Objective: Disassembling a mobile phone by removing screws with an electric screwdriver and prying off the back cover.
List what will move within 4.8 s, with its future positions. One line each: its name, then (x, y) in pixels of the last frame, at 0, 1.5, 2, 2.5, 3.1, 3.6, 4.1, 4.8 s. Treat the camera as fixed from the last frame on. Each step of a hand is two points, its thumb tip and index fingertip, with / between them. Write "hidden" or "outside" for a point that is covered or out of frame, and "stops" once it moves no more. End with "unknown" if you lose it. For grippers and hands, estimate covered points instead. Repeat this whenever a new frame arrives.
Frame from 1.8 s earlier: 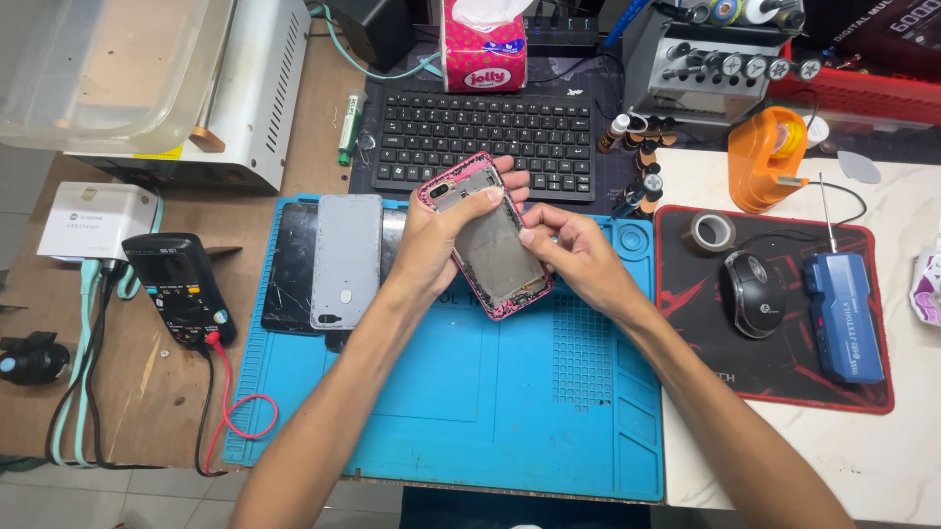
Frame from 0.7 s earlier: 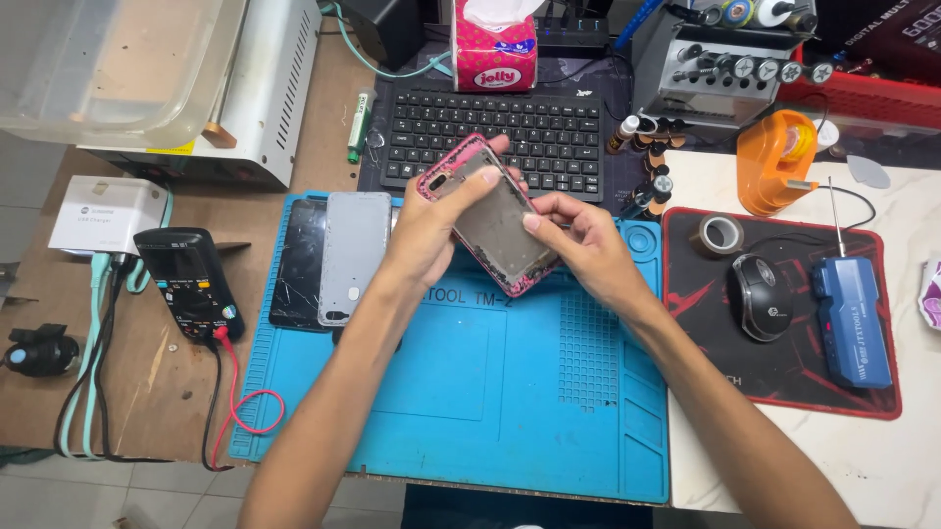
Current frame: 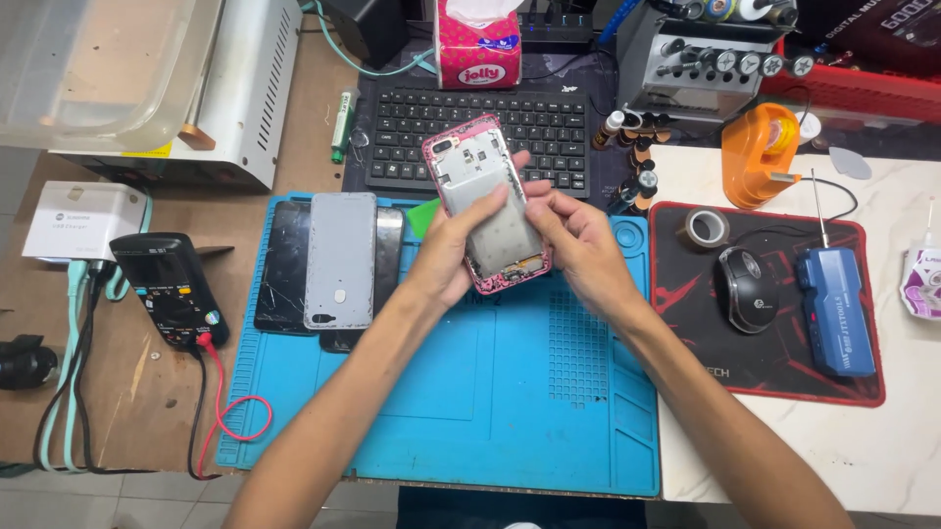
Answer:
pink phone frame: (487, 204) (469, 202) (469, 215) (458, 216) (451, 212) (481, 232) (460, 229) (494, 225)
left hand: (516, 189)/(522, 153) (462, 181)/(457, 173) (465, 196)/(461, 190) (448, 197)/(445, 188) (441, 191)/(437, 184) (476, 217)/(474, 206) (472, 199)/(467, 180) (506, 182)/(501, 175)
right hand: (531, 204)/(520, 216) (549, 201)/(541, 213) (533, 211)/(538, 235) (531, 232)/(516, 237) (526, 231)/(515, 235) (529, 207)/(550, 259) (536, 214)/(529, 230) (515, 221)/(509, 199)

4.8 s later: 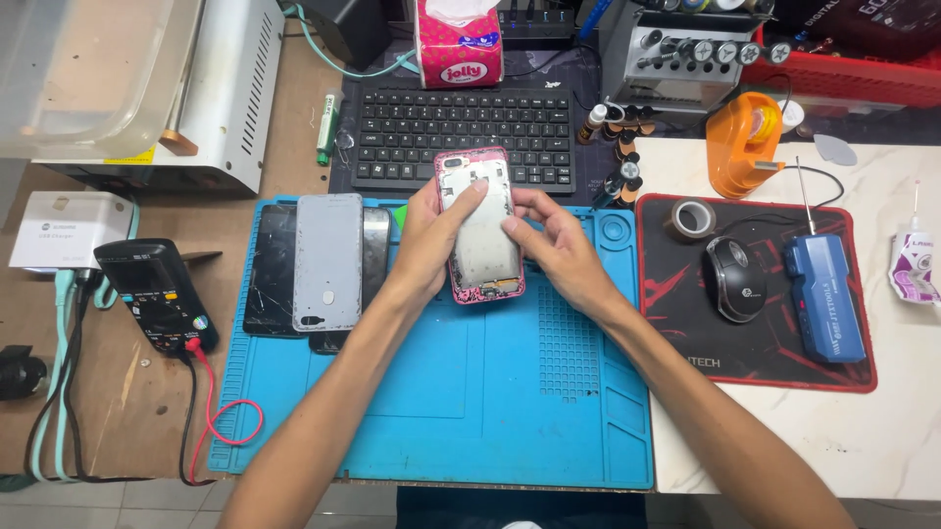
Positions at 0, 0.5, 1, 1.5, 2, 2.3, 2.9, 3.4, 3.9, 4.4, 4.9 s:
pink phone frame: (479, 225) (490, 230) (487, 235) (487, 234) (475, 229) (488, 235) (477, 228) (480, 230) (486, 238) (476, 210) (462, 213)
left hand: (489, 182)/(485, 174) (492, 191)/(490, 184) (505, 197)/(499, 196) (501, 193)/(495, 199) (489, 184)/(485, 188) (501, 191)/(496, 198) (485, 186)/(484, 181) (492, 185)/(491, 189) (490, 182)/(497, 200) (445, 199)/(440, 161) (471, 172)/(463, 164)
right hand: (500, 220)/(494, 198) (512, 203)/(513, 215) (490, 227)/(504, 225) (495, 223)/(508, 226) (499, 229)/(495, 222) (497, 220)/(509, 228) (501, 227)/(497, 214) (500, 226)/(507, 223) (492, 219)/(492, 218) (543, 193)/(510, 183) (493, 205)/(486, 191)

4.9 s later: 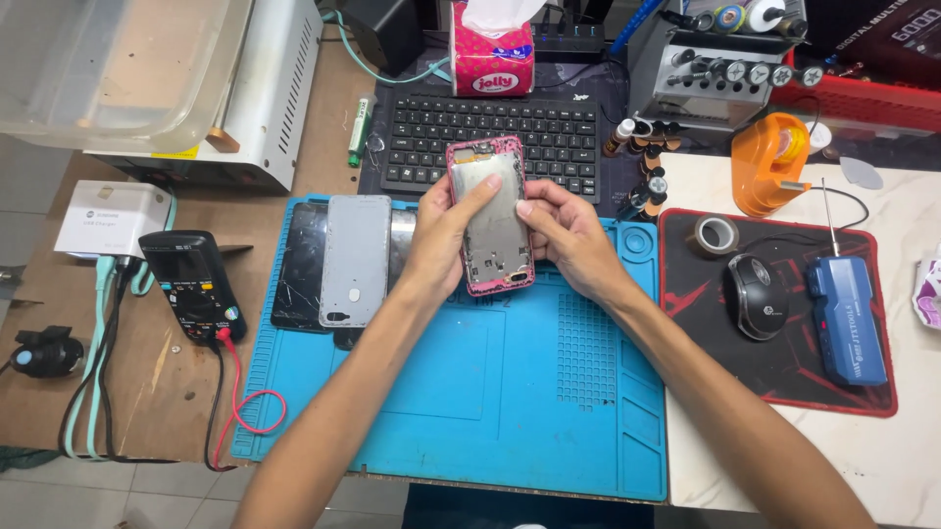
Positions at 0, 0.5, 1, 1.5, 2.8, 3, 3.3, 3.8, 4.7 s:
pink phone frame: (491, 216) (465, 200) (464, 208) (478, 219) (479, 224) (516, 255) (530, 263) (527, 262) (495, 237)
small black precision screwdriver: (641, 200) (641, 200) (641, 200) (641, 200) hidden hidden hidden (615, 201) (602, 170)
left hand: (504, 177)/(495, 168) (477, 165)/(470, 150) (470, 174)/(471, 134) (491, 189)/(500, 150) (486, 181)/(509, 156) (527, 212)/(550, 193) (544, 219)/(564, 201) (542, 221)/(562, 203) (513, 199)/(529, 173)
right hand: (521, 209)/(514, 195) (487, 157)/(492, 186) (483, 184)/(477, 189) (495, 202)/(506, 211) (608, 171)/(623, 136) (612, 191)/(626, 191) (602, 193)/(595, 197) (637, 221)/(634, 219) (585, 170)/(574, 176)

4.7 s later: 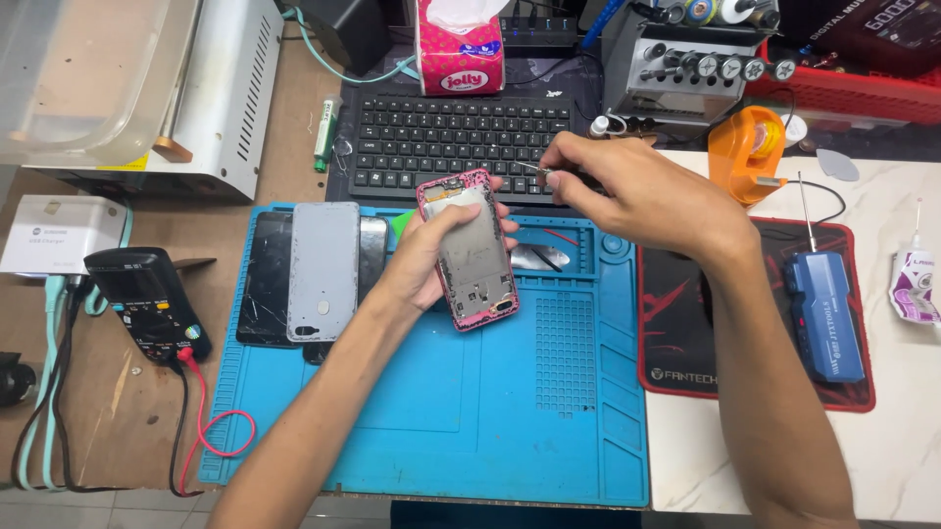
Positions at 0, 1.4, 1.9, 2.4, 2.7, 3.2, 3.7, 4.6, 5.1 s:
pink phone frame: (468, 248) (457, 239) (456, 239) (464, 243) (469, 248) (480, 256) (566, 316) (749, 294) (698, 283)
small black precision screwdriver: (573, 178) (584, 194) (592, 192) (628, 194) (626, 198) (618, 196) stops
blue electric screwdriver: (828, 314) (828, 314) (828, 314) (828, 314) (828, 314) (828, 314) (828, 314) (815, 285) (824, 272)
left hand: (484, 209)/(501, 180) (469, 195)/(483, 167) (468, 196)/(484, 166) (476, 203)/(492, 173) (483, 207)/(498, 180) (492, 216)/(510, 189) (598, 284)/(625, 266) (800, 255)/(808, 239) (751, 240)/(777, 219)
right hand: (555, 179)/(545, 184) (620, 251)/(594, 250) (622, 232)/(604, 255) (622, 203)/(602, 172) (618, 217)/(620, 197) (606, 216)/(612, 207) (662, 180)/(697, 197) (801, 287)/(856, 275) (809, 269)/(845, 237)

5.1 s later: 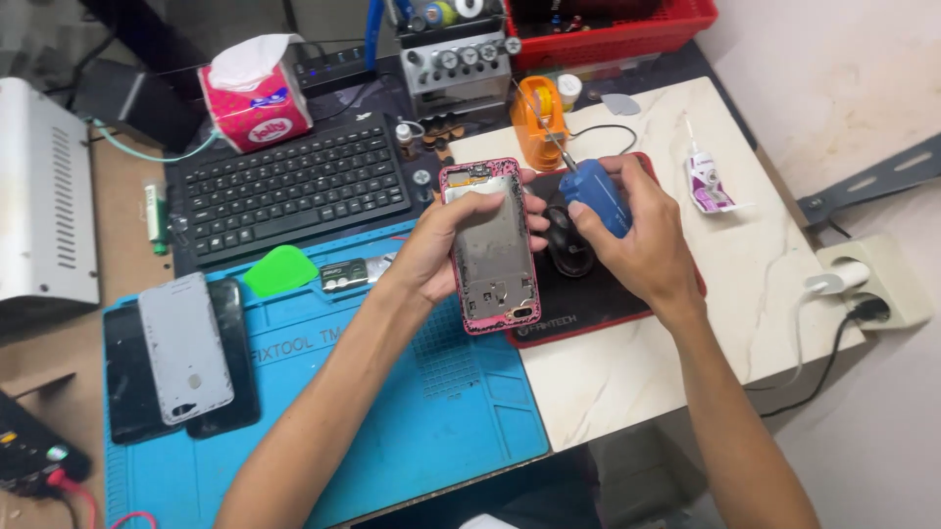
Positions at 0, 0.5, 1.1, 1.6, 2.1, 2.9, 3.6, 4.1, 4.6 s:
pink phone frame: (491, 245) (297, 283) (291, 305) (274, 306) (268, 305) (269, 307) (266, 305) (271, 305) (274, 305)
blue electric screwdriver: (597, 201) (416, 249) (421, 262) (425, 258) stops
left hand: (507, 197)/(535, 171) (283, 240)/(317, 205) (293, 272)/(327, 258) (271, 274)/(301, 214) (267, 275)/(296, 215) (268, 280)/(300, 217) (265, 279)/(299, 215) (271, 277)/(301, 217) (273, 277)/(305, 219)
right hand: (569, 204)/(594, 169) (385, 273)/(389, 231) (388, 288)/(394, 241) (394, 285)/(399, 231) (394, 288)/(400, 238) (394, 285)/(396, 234) stops

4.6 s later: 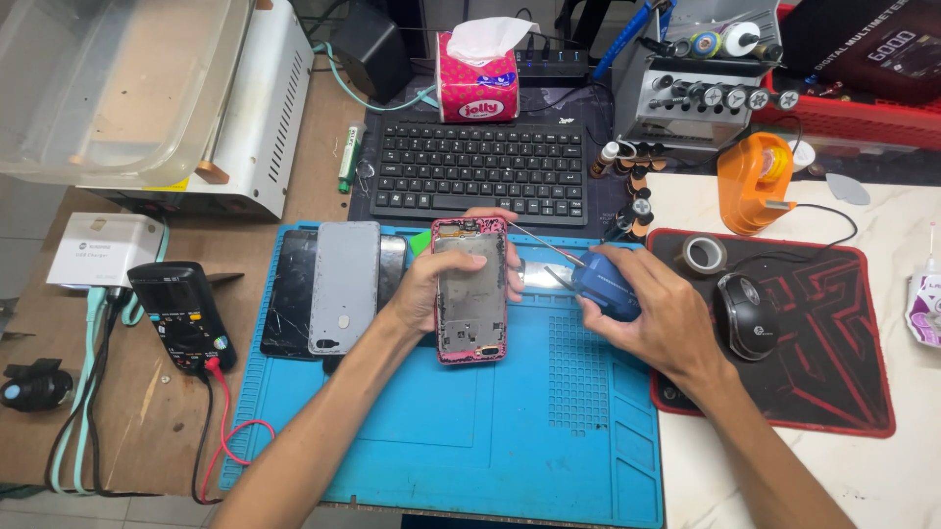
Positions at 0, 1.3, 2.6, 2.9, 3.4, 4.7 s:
pink phone frame: (470, 289) (474, 292) (491, 292) (486, 304) (484, 312) (484, 312)
blue electric screwdriver: (606, 287) (607, 288) (614, 291) (614, 295) (618, 308) (645, 308)
left hand: (486, 264)/(519, 215) (491, 269)/(524, 218) (503, 266)/(484, 238) (492, 257)/(467, 245) (516, 275)/(516, 259) (513, 293)/(500, 302)
right hand: (578, 304)/(594, 251) (577, 304)/(593, 255) (585, 306)/(598, 255) (585, 311)/(598, 260) (586, 332)/(595, 276) (615, 329)/(635, 284)

